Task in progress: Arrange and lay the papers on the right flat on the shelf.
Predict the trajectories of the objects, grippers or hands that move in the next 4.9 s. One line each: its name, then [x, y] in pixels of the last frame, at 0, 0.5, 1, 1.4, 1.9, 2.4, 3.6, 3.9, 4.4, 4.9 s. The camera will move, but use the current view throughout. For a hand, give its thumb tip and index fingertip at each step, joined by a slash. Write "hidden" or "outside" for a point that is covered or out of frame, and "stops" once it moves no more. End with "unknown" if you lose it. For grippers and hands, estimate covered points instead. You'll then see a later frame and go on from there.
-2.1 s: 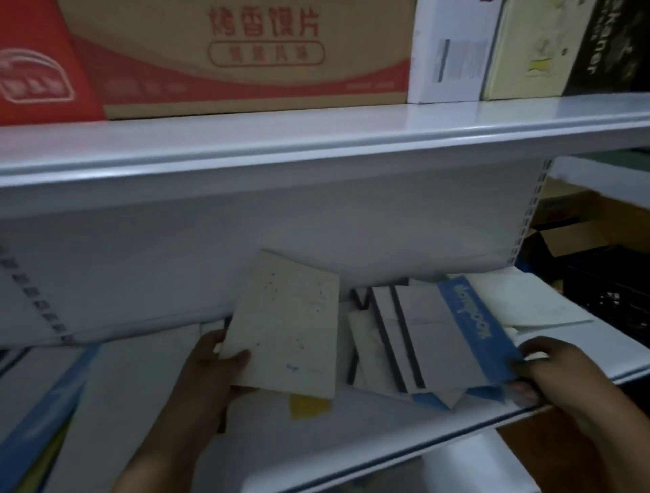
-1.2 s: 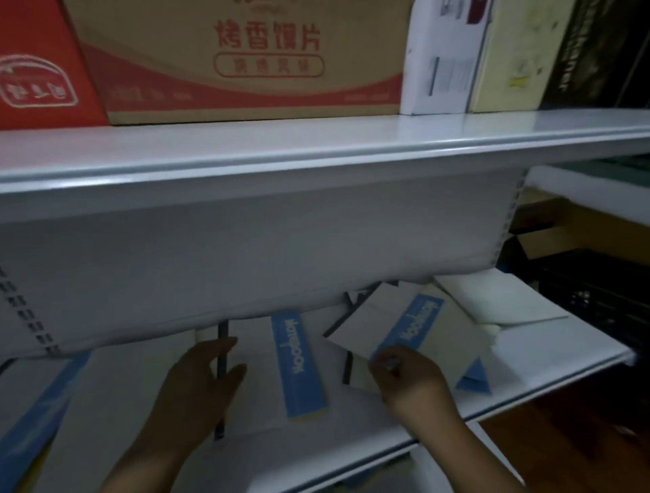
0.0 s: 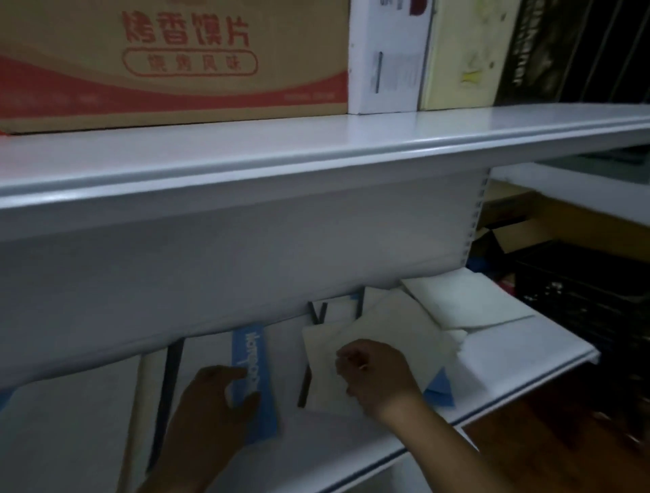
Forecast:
cream patterned notebook: [398, 337] [411, 349] [392, 349] [295, 372] outside [65, 434] [65, 434] [65, 434] [65, 434] hidden
cream patterned notebook: [467, 299] [472, 295] [473, 300] [338, 444] hidden hidden hidden hidden hidden hidden
blue-striped notebook: hidden [459, 366] [459, 366] [459, 366] [459, 366] [400, 348] [187, 388] [221, 399] stops
cream patterned notebook: [323, 368] [323, 368] [323, 368] [323, 368] [323, 368] [323, 368] [323, 368] [379, 358] [290, 339] [107, 421]
left hand: [260, 394]/[250, 370] [377, 345]/[347, 314] [346, 352]/[347, 339] [268, 379]/[263, 362] outside [226, 387]/[228, 367] [260, 396]/[258, 366] [352, 349]/[336, 311] [250, 338]/[245, 321] [69, 456]/[35, 416]
right hand: [337, 356]/[335, 356] [468, 332]/[456, 310] [482, 329]/[470, 319] [360, 388]/[342, 395] [107, 431]/[84, 441] [343, 346]/[349, 328] [299, 367]/[304, 350] [409, 369]/[431, 337] [322, 351]/[339, 312] [160, 416]/[179, 382]

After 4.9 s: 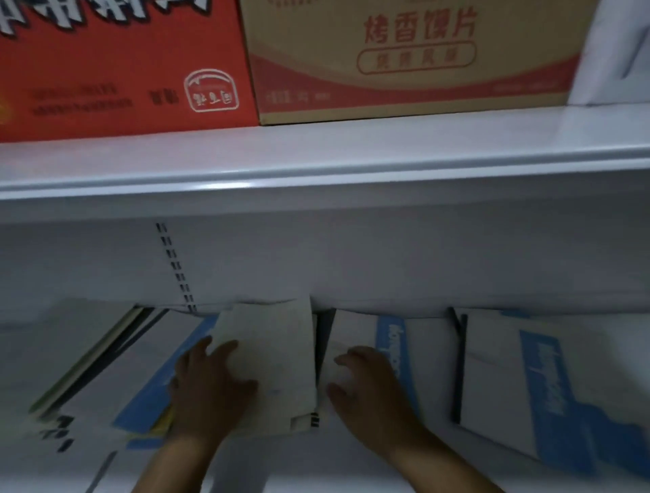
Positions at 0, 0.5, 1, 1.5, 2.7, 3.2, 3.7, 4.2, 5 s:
cream patterned notebook: [266, 361] [251, 354] [251, 354] [251, 354] [251, 354] hidden hidden hidden hidden
blue-striped notebook: [515, 391] [545, 389] [390, 348] [359, 371] [359, 371] [359, 371] [359, 371] [359, 371] hidden
cream patterned notebook: [601, 361] [601, 361] [601, 361] [601, 361] [340, 336] [264, 360] stops
blue-striped notebook: hidden [495, 314] [495, 314] [495, 314] [495, 314] [495, 314] [532, 372] [620, 402] [370, 347]
left hand: [257, 379]/[237, 340] [501, 405]/[492, 376] [361, 353]/[357, 322] [475, 371]/[462, 342] [308, 349]/[303, 317] [267, 361]/[247, 323] [532, 404]/[498, 352] [554, 413]/[535, 371] [441, 368]/[428, 332]
right hand: [325, 372]/[334, 348] [567, 426]/[574, 415] [433, 370]/[432, 347] [552, 371]/[563, 355] [390, 264]/[377, 256] [347, 350]/[349, 333] [574, 401]/[632, 397] outside [522, 375]/[553, 352]

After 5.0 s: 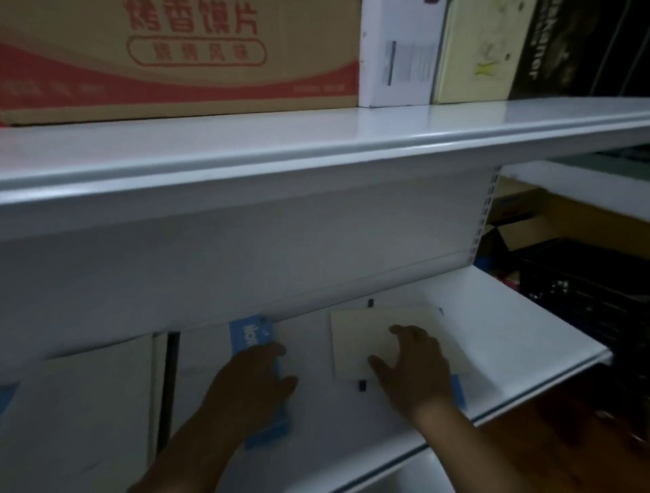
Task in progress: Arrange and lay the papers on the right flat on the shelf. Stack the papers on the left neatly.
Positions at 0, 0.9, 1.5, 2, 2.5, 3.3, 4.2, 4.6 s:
blue-striped notebook: [223, 368] [236, 409] [236, 409] [236, 409] hidden hidden hidden hidden
cream patterned notebook: [384, 342] hidden hidden [86, 425] stops
blue-striped notebook: [381, 388] hidden hidden hidden [258, 356] stops

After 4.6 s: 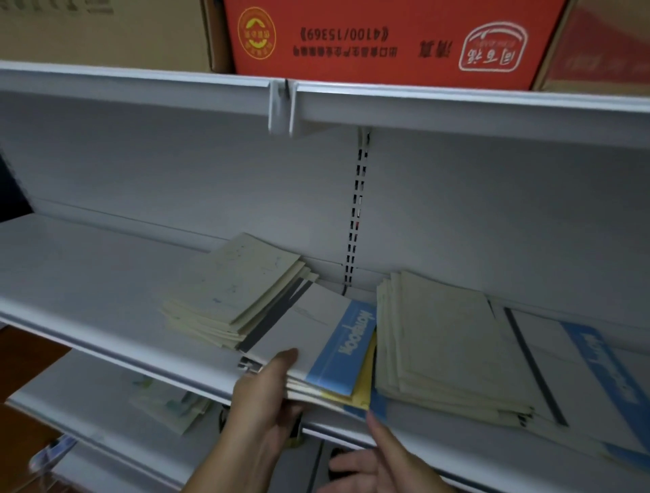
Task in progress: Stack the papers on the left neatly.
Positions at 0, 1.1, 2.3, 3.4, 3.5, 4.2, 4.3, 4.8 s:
stack of blue-striped notebooks: [313, 341] [301, 486] outside hidden hidden hidden hidden hidden
stack of cream notebooks: [234, 288] [234, 288] [234, 288] [241, 291] [234, 289] [255, 260] [254, 268] [269, 280]
left hand: [301, 350]/[299, 357] outside/[286, 466] outside [222, 266]/[219, 276] [220, 256]/[218, 272] [206, 274]/[217, 222] [210, 286]/[224, 233] [234, 316]/[242, 268]
right hand: [352, 406]/[331, 448] outside/[309, 460] outside [245, 288]/[262, 281] [230, 281]/[255, 275] [273, 240]/[289, 231] [257, 256]/[286, 246] [254, 271]/[297, 267]

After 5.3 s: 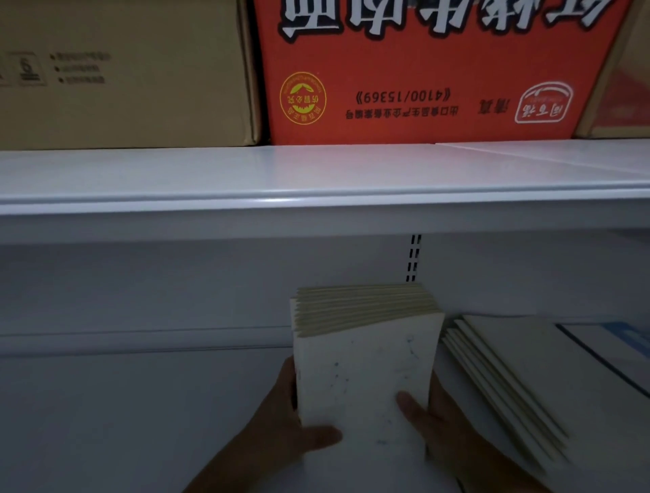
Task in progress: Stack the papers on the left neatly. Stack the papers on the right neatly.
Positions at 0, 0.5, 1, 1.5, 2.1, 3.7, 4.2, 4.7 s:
stack of cream notebooks: [364, 376] [340, 391] [336, 386] [343, 384] [362, 380] [362, 380] [362, 380] [364, 387]
stack of cream notebooks: [543, 388] [543, 388] [543, 388] [543, 388] [543, 388] [576, 390] [535, 387] [487, 386]
left hand: [343, 440]/[323, 359] [327, 397]/[323, 397] [314, 459]/[312, 434] [304, 457]/[300, 437] [478, 424]/[453, 404] unknown
right hand: [405, 398]/[398, 352] [359, 368]/[364, 394] [354, 362]/[367, 393] [377, 466]/[380, 414] [481, 405]/[463, 367] outside/[602, 339] [570, 389]/[557, 352] [516, 378]/[499, 377]

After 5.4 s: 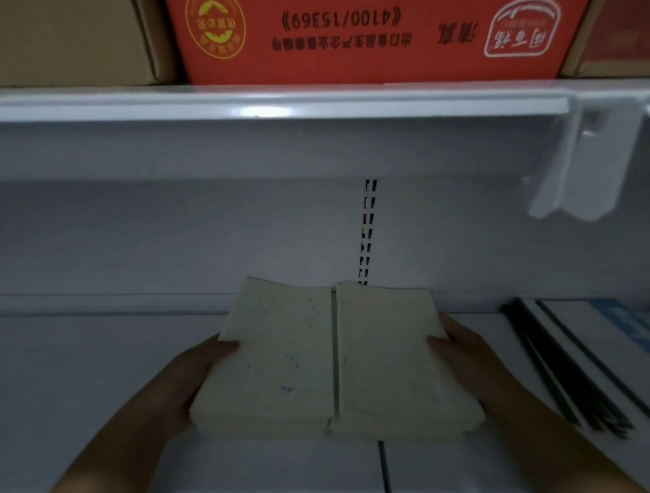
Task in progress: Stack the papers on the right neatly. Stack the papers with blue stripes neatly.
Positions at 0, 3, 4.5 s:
stack of cream notebooks: [269, 356] hidden [378, 370]
stack of cream notebooks: [401, 358] [334, 351] [334, 351]
stack of blue-striped notebooks: [591, 361] [591, 361] [563, 344]
left hand: [242, 339]/[255, 335] [566, 370]/[537, 332] [595, 376]/[563, 334]
right hand: [425, 334]/[420, 311] [649, 344]/[648, 319] [612, 354]/[617, 311]

